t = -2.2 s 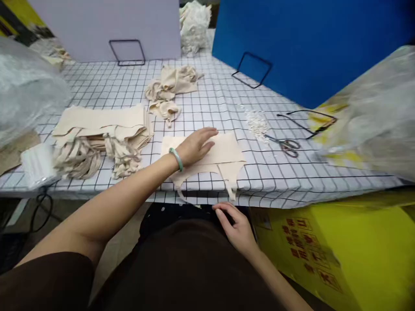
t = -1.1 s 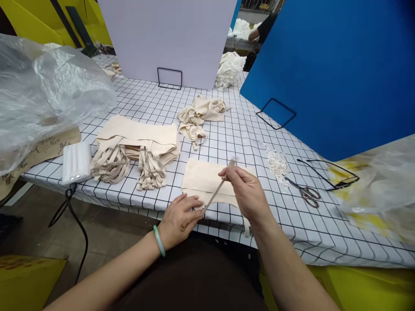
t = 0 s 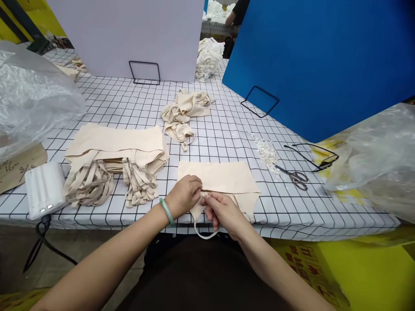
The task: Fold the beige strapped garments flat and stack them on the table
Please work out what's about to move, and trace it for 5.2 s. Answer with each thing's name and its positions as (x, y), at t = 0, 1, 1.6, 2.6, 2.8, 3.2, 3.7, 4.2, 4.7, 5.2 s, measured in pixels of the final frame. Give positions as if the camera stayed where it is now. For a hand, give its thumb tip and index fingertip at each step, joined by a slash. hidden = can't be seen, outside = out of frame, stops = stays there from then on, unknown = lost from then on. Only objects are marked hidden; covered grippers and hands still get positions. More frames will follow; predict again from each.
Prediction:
beige strapped garment: (217, 181) (217, 178) (219, 178) (217, 184) (217, 184) (223, 186) hidden (107, 159) (119, 152) (122, 148)
left hand: (199, 188)/(203, 192) (197, 185)/(204, 190) (198, 185)/(204, 189) (186, 169)/(185, 161) (185, 169)/(177, 162) (189, 177)/(184, 173) unknown
right hand: (204, 195)/(202, 203) (204, 189)/(202, 193) (206, 189)/(203, 191) (255, 198)/(250, 194) (248, 168)/(252, 168) (254, 174)/(258, 176) (239, 134)/(232, 122) (139, 131)/(151, 133) (154, 135)/(158, 132) (139, 144)/(144, 134)

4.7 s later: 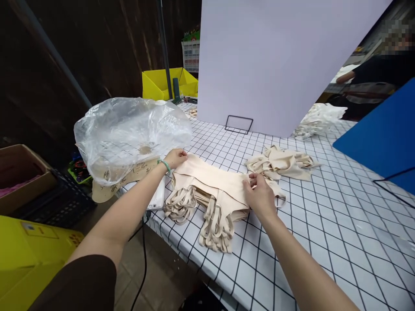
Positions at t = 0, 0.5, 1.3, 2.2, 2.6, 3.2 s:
beige strapped garment: (274, 190) (274, 190) (328, 278) (342, 301) hidden (338, 303)
left hand: (186, 158)/(187, 158) (197, 166)/(197, 157) (305, 258)/(303, 243) (337, 244)/(330, 239) outside (280, 248)/(295, 253)
right hand: (245, 179)/(247, 176) (226, 180)/(229, 172) outside (332, 244)/(318, 240) unknown

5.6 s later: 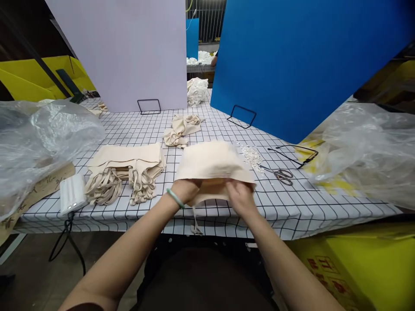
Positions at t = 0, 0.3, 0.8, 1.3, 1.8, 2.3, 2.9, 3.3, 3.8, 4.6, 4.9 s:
beige strapped garment: (213, 168) (209, 177) (213, 182) (213, 182) (213, 185) (209, 184) (210, 183) (203, 180) (199, 180) (211, 183) (210, 180)
right hand: (226, 183)/(223, 179) (221, 182)/(223, 180) (248, 179)/(249, 183) (244, 188)/(247, 191) (198, 236)/(198, 253) (241, 195)/(222, 206) (194, 196)/(200, 208) (199, 175)/(198, 180) (205, 152)/(204, 155) (197, 194)/(195, 201) (197, 189)/(194, 192)

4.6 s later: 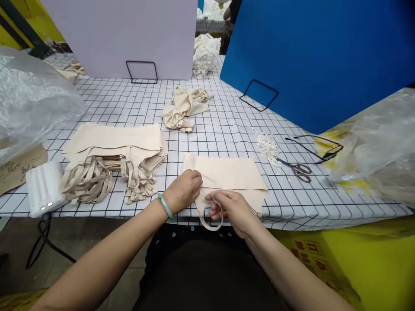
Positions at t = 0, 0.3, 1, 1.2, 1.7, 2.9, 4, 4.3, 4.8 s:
left hand: (200, 186)/(201, 189) (198, 180)/(201, 184) (200, 179)/(201, 183) (200, 179)/(201, 183) (200, 180)/(201, 183) (207, 180)/(209, 163) (269, 216)/(272, 217) (268, 216)/(272, 217) (270, 213)/(277, 213)
right hand: (209, 193)/(206, 200) (207, 185)/(203, 189) (206, 182)/(202, 185) (205, 182)/(202, 184) (202, 181)/(202, 188) (238, 233)/(233, 228) (332, 201)/(321, 186) (335, 166)/(317, 167) (308, 153)/(299, 161)

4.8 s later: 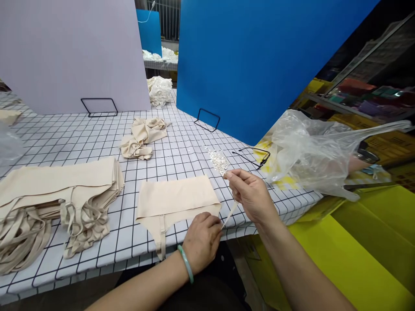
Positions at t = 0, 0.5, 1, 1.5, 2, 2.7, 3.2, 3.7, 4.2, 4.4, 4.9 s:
beige strapped garment: (178, 200) (176, 196) (179, 193) (179, 191) (177, 191) (181, 201) (176, 202) (174, 201) (183, 208) (184, 209) (183, 204)
left hand: (221, 230)/(227, 227) (206, 207)/(202, 211) (189, 207)/(193, 210) (188, 200)/(192, 205) (187, 199)/(191, 204) (200, 200)/(206, 188) (155, 187)/(155, 174) (157, 219)/(161, 212) (166, 287)/(170, 272) (154, 295)/(159, 275) (147, 195)/(139, 194)
right hand: (224, 173)/(226, 179) (205, 208)/(205, 214) (200, 208)/(205, 216) (188, 203)/(192, 210) (194, 200)/(194, 205) (217, 247)/(214, 241) (194, 194)/(197, 176) (189, 195)/(190, 175) (151, 217)/(143, 199) (149, 218)/(142, 199) (213, 180)/(213, 180)

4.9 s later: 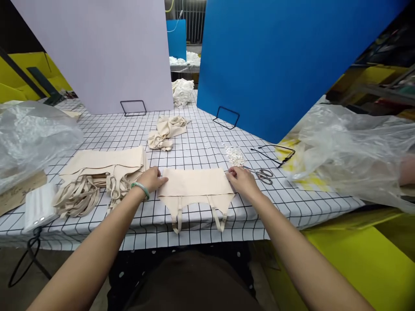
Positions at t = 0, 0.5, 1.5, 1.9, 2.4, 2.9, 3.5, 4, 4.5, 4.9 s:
beige strapped garment: (196, 187) (195, 189) (80, 149) (101, 170) (112, 170) (102, 167) (105, 162) stops
beige strapped garment: hidden hidden hidden hidden hidden hidden (164, 129) (186, 164) (186, 171) (180, 186)
left hand: (167, 178)/(160, 176) (165, 176)/(162, 178) outside (68, 163)/(62, 163) (84, 159)/(80, 156) (87, 191)/(87, 185) (161, 156)/(161, 154) (161, 169)/(166, 165) (166, 186)/(164, 192) (180, 163)/(179, 158)
right hand: (227, 171)/(228, 172) (220, 176)/(223, 178) (135, 128)/(141, 125) (125, 153)/(130, 157) (134, 153)/(140, 150) (118, 163)/(121, 156) (166, 129)/(169, 128) (208, 183)/(206, 184) (210, 177)/(207, 179) (194, 162)/(199, 164)

